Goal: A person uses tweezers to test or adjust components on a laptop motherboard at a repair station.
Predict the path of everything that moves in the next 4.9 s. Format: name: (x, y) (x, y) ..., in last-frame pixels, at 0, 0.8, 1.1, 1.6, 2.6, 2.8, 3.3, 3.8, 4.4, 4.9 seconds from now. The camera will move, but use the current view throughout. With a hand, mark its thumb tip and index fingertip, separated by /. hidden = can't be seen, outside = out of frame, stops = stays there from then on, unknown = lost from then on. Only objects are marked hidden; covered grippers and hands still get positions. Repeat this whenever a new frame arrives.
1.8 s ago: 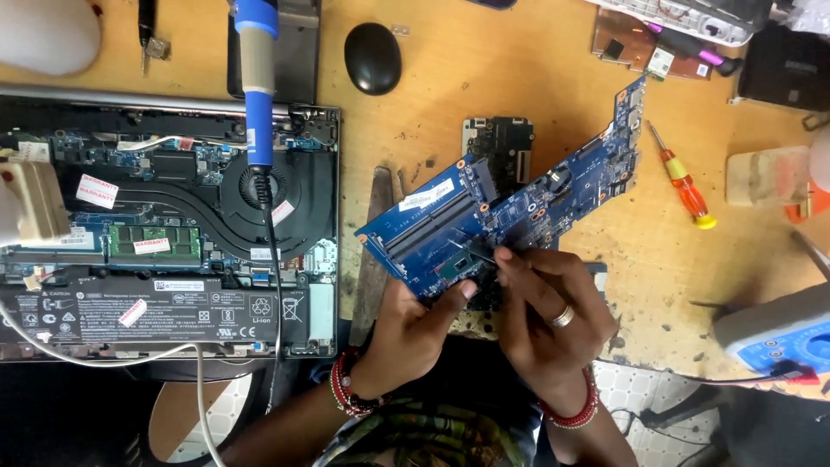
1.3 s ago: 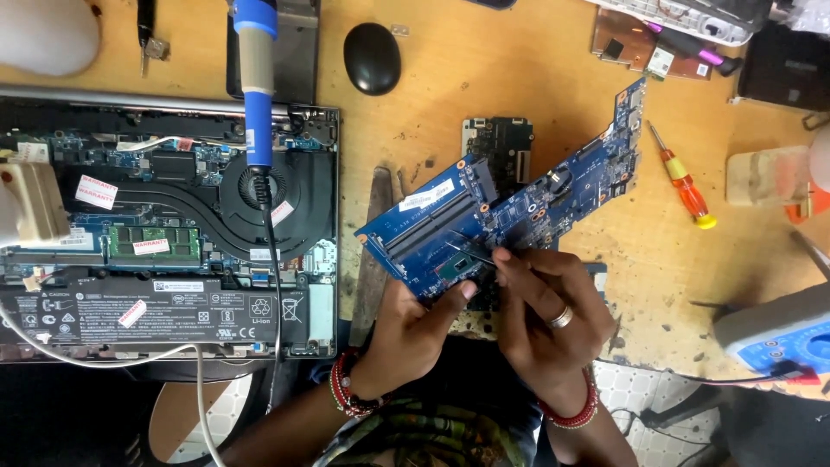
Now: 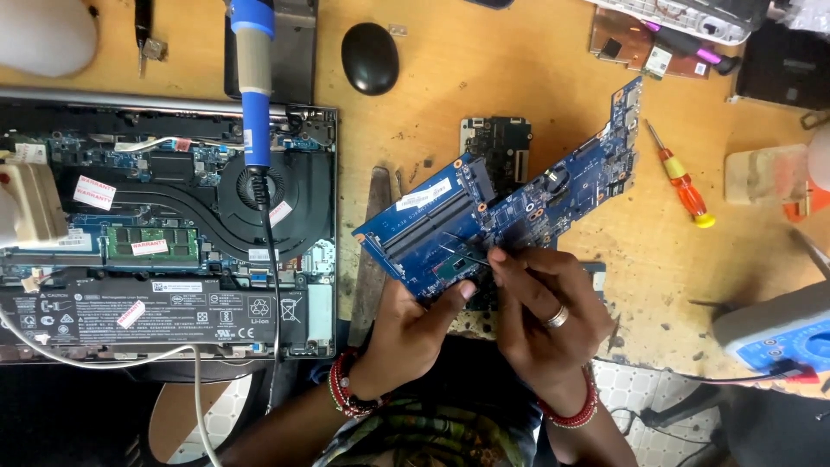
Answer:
blue laptop motherboard: (494, 221) (495, 220) (495, 220) (497, 222) (502, 228) (502, 229) (512, 240) (517, 244) (511, 238) (496, 222)
black metal tweezers: (475, 258) (476, 259) (480, 259) (526, 248) (525, 250) (525, 250) (543, 261) (561, 270) (582, 274) (517, 258)
left hand: (469, 291)/(450, 230) (469, 291)/(458, 247) (468, 292)/(456, 247) (470, 292)/(456, 241) (471, 294)/(447, 226) (469, 295)/(445, 228) (474, 300)/(464, 251) (473, 305)/(472, 265) (473, 300)/(452, 232) (466, 290)/(454, 232)
right hand: (508, 259)/(497, 256) (510, 259)/(500, 257) (515, 260)/(502, 257) (550, 258)/(553, 245) (551, 260)/(550, 248) (554, 260)/(552, 249) (573, 275)/(569, 263) (587, 287)/(595, 274) (603, 293)/(605, 277) (530, 260)/(537, 255)

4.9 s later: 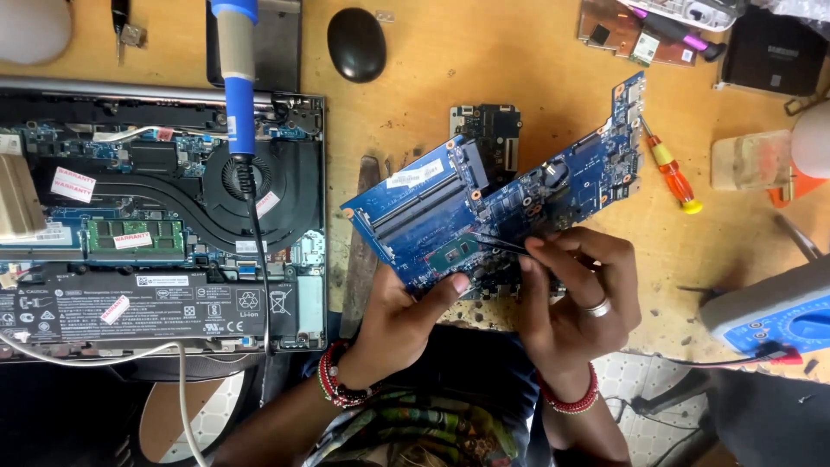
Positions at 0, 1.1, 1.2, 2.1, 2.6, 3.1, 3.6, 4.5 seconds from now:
black metal tweezers: (511, 245) (489, 236) (493, 236) (494, 236) (489, 236) (493, 237) (486, 238) (493, 235)
right hand: (524, 247)/(530, 242) (518, 236)/(503, 238) (522, 235)/(506, 236) (518, 241)/(506, 238) (515, 240)/(500, 240) stops

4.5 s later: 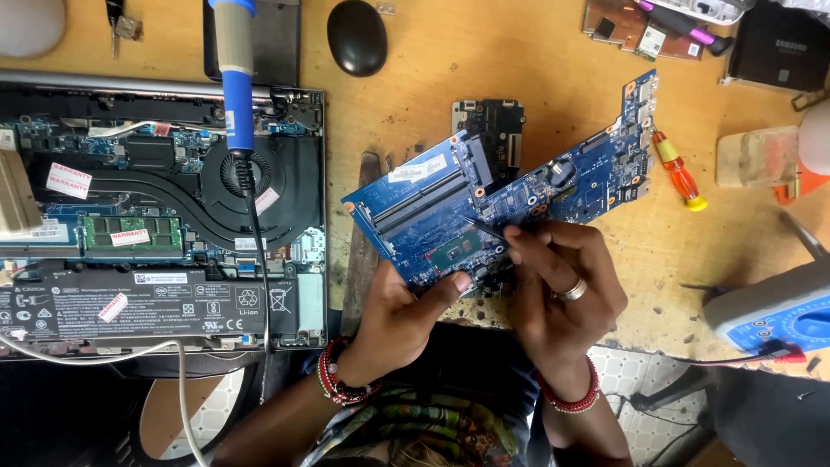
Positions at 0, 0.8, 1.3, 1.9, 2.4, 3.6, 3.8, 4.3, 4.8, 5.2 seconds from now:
black metal tweezers: (494, 233) (488, 234) (484, 236) (492, 239) (493, 240) (490, 252) (493, 254) (487, 252) stops
left hand: (459, 279)/(441, 215) (461, 276)/(447, 217) (459, 278)/(445, 222) (461, 281)/(451, 230) (463, 277)/(455, 225) stops
right hand: (512, 240)/(499, 233) (507, 241)/(495, 235) (507, 246)/(496, 235) (510, 242)/(501, 229) (510, 234)/(500, 241) (517, 237)/(504, 246) (518, 236)/(506, 244) (513, 236)/(501, 250) stops

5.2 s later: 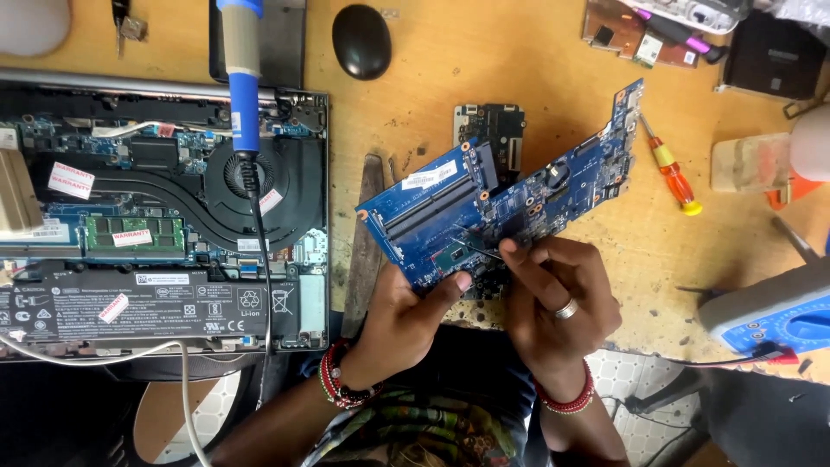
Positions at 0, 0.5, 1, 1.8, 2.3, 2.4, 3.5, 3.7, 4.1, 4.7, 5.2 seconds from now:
blue laptop motherboard: (497, 210) (494, 208) (497, 210) (494, 209) (497, 208) (494, 207) (494, 205) (494, 205) (491, 205) (493, 206) (479, 199)
black metal tweezers: (486, 253) (489, 246) (497, 242) (487, 246) (494, 238) (496, 236) (488, 244) (490, 244) (493, 243) (500, 243) (541, 241)
left hand: (467, 278)/(455, 223) (465, 280)/(453, 225) (467, 281)/(465, 269) (462, 285)/(440, 272) (464, 275)/(455, 225) (464, 274)/(454, 222) (460, 274)/(452, 231) (460, 273)/(453, 231) (461, 274)/(453, 231) (461, 272)/(452, 231) (457, 271)/(442, 224)
right hand: (517, 238)/(500, 249) (530, 244)/(506, 246) (523, 242)/(510, 245) (522, 240)/(511, 243) (521, 235)/(506, 240) (517, 237)/(502, 242) (525, 235)/(502, 242) (533, 234)/(510, 240) (533, 233)/(504, 239) (528, 237)/(504, 242) (569, 241)/(563, 223)

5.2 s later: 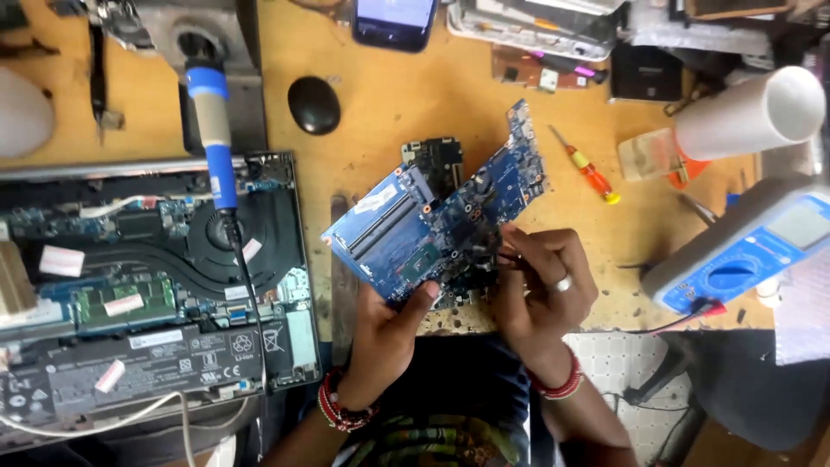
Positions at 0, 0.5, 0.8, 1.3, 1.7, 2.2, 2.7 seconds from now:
black metal tweezers: (495, 249) (479, 89) (448, 13) (459, 42) (445, 34) (454, 37) (448, 94)
left hand: (431, 289)/(412, 250) (429, 286)/(404, 244) (434, 284)/(401, 279) (436, 287)/(417, 245) (438, 286)/(411, 235) stops
right hand: (518, 246)/(509, 231) (505, 38)/outside outside (510, 6)/outside (489, 6)/outside (500, 17)/outside (477, 43)/outside

